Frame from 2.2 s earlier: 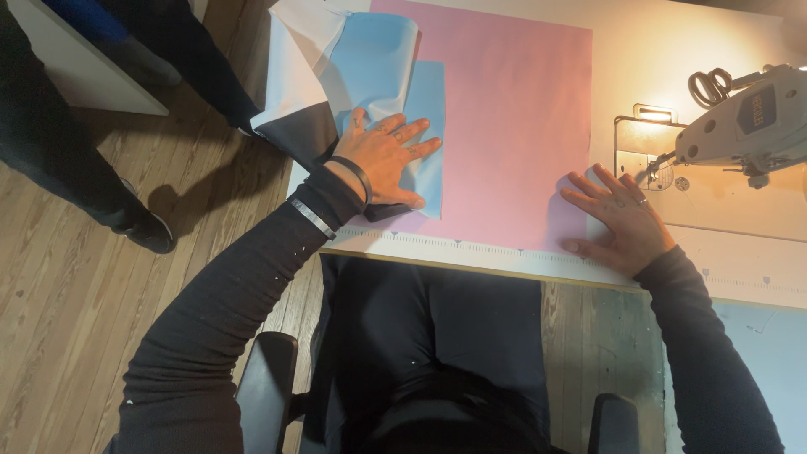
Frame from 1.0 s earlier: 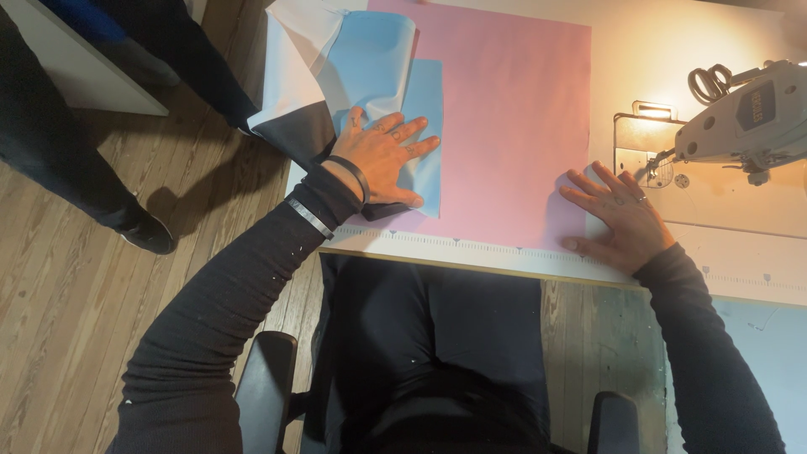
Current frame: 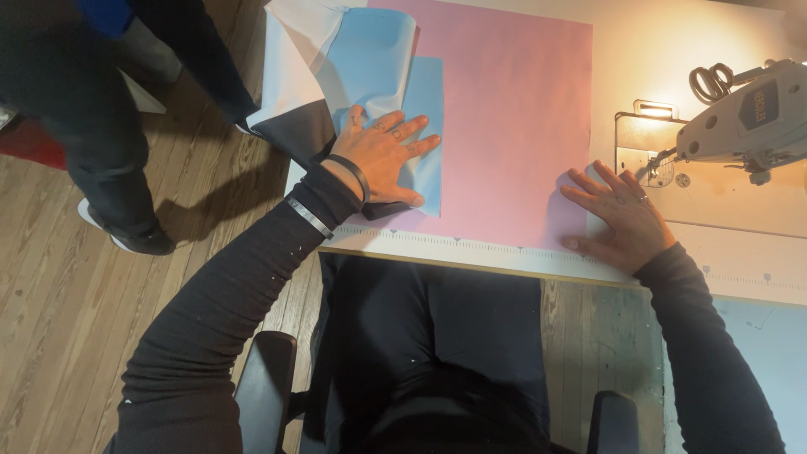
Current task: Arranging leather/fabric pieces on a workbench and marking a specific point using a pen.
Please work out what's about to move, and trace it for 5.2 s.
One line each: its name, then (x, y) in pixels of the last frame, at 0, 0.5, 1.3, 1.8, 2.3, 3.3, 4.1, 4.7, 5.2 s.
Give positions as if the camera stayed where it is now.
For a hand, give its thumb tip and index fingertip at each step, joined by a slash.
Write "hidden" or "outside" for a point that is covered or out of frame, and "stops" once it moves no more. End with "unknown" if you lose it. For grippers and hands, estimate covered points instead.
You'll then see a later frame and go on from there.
right hand: (564, 245)/(565, 187) (490, 251)/(484, 223) (452, 269)/(438, 232) (456, 268)/(441, 233) (455, 266)/(441, 233) (403, 280)/(398, 246) (415, 279)/(406, 250) (419, 279)/(412, 254) (420, 279)/(413, 253)

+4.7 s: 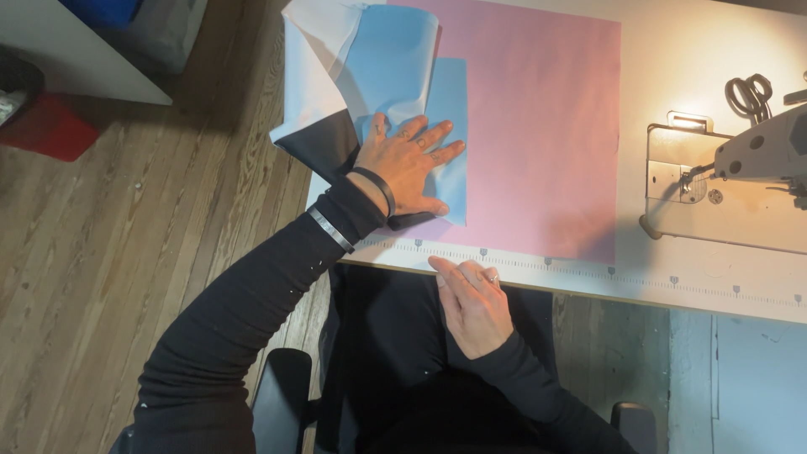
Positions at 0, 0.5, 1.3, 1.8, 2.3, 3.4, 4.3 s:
left hand: (441, 214)/(459, 143) (443, 216)/(460, 144) (443, 233)/(467, 164) (437, 236)/(457, 165) (415, 232)/(441, 176) (432, 224)/(449, 190) (432, 233)/(452, 190)
right hand: (442, 284)/(436, 259) (443, 284)/(438, 258) outside (694, 305)/(694, 297) (501, 218)/(498, 197) (462, 213)/(457, 198) (461, 219)/(453, 209)

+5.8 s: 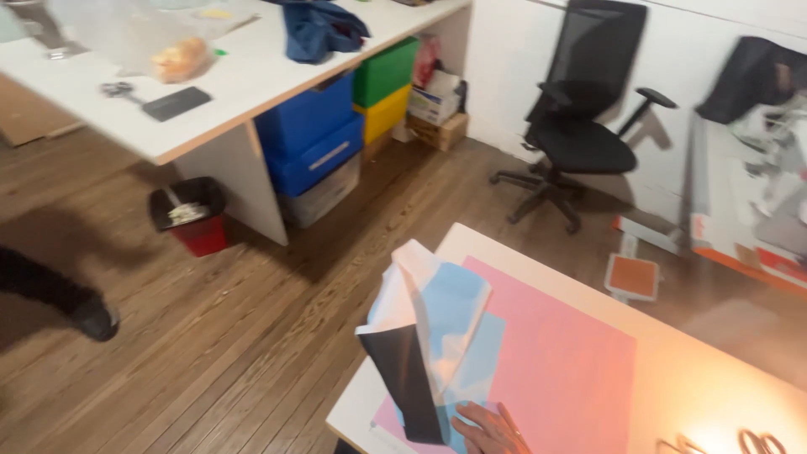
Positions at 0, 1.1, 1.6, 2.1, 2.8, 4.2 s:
light blue, white and black leather piece: (429, 338) (429, 338) (429, 338) (429, 338) (429, 338) (438, 304)
right hand: (469, 437)/(456, 419) (469, 440)/(450, 420) (464, 433)/(445, 413) (467, 412)/(453, 393) (471, 408)/(458, 390) (503, 374)/(497, 355)

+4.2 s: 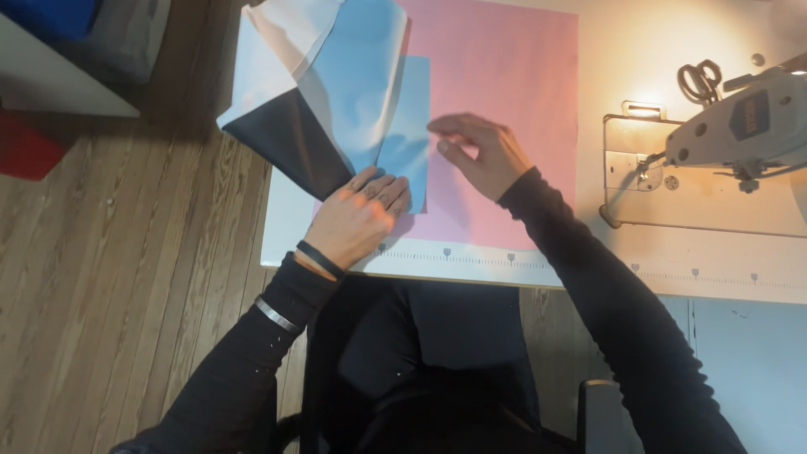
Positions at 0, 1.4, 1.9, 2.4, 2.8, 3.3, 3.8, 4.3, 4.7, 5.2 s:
light blue, white and black leather piece: (338, 101) (338, 114) (340, 120) (344, 122) (344, 129) (350, 132) (348, 126) (338, 120) stops
left hand: (386, 214)/(399, 194) (383, 243)/(388, 221) (389, 242)/(397, 216) (392, 255)/(393, 225) (387, 254)/(396, 217) (394, 259)/(396, 221) (351, 277)/(364, 269) (381, 263)/(401, 215) (387, 262)/(397, 222) (377, 262)/(386, 245)
right hand: (444, 146)/(431, 129) (414, 185)/(416, 127) stops

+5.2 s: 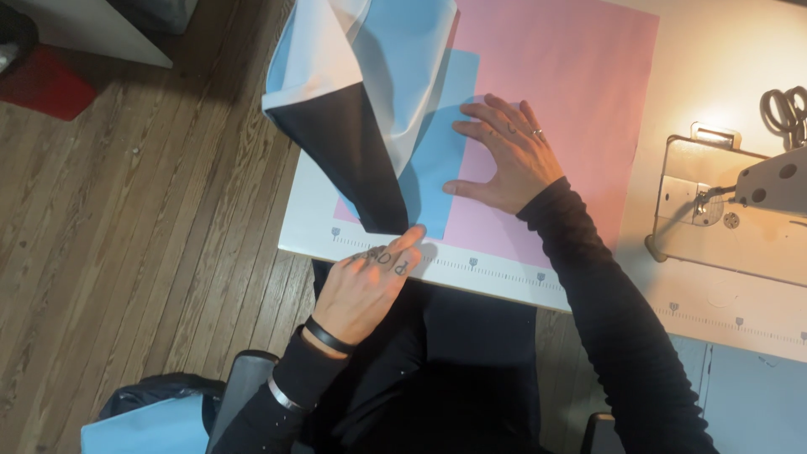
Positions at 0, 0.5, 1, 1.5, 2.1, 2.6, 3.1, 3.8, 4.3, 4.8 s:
light blue, white and black leather piece: (376, 103) (375, 104) (374, 105) (374, 104) (371, 128) stops
yellow and black pen: hidden hidden hidden hidden hidden hidden (331, 165) (331, 165) (412, 406) (486, 355)
left hand: (393, 267)/(405, 251) (401, 265)/(403, 252) (404, 260)/(403, 250) (401, 262)/(403, 253) (391, 293)/(400, 283) (309, 320)/(328, 310) unknown
right hand: (449, 190)/(460, 129) (448, 193)/(461, 130) (449, 181)/(461, 126) (447, 182)/(461, 119) (451, 183)/(463, 119) (465, 177)/(479, 116) (466, 255)/(489, 206) (411, 346)/(403, 324) (449, 370)/(441, 352) (505, 340)/(510, 332)

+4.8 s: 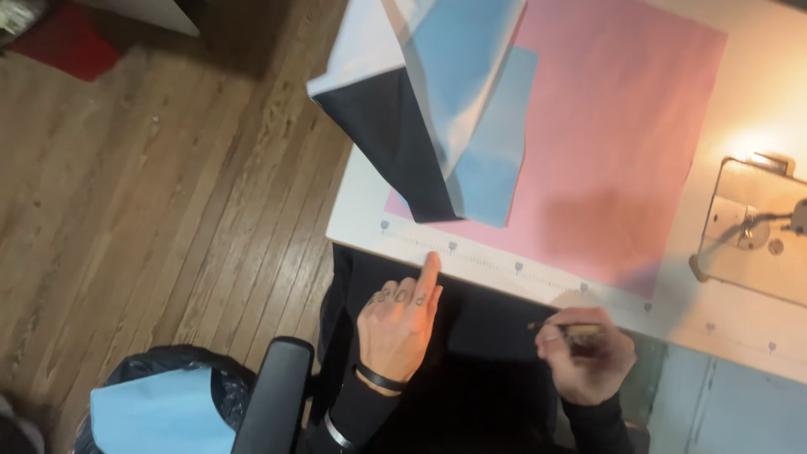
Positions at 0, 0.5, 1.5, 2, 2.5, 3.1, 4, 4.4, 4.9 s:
yellow and black pen: (567, 329) (511, 240) (504, 241) (505, 244) (508, 241) (517, 239) (519, 233) (512, 237) (511, 237)
left hand: (432, 287)/(425, 247) (419, 300)/(444, 247) (451, 217)/(464, 179) stops
right hand: (536, 324)/(542, 316) (484, 265)/(489, 258) (483, 265)/(491, 260) (487, 264)/(495, 259) (489, 265)/(497, 260) (496, 267)/(503, 262) (500, 262)/(501, 258) (495, 260)/(493, 260) (493, 260)/(492, 260)

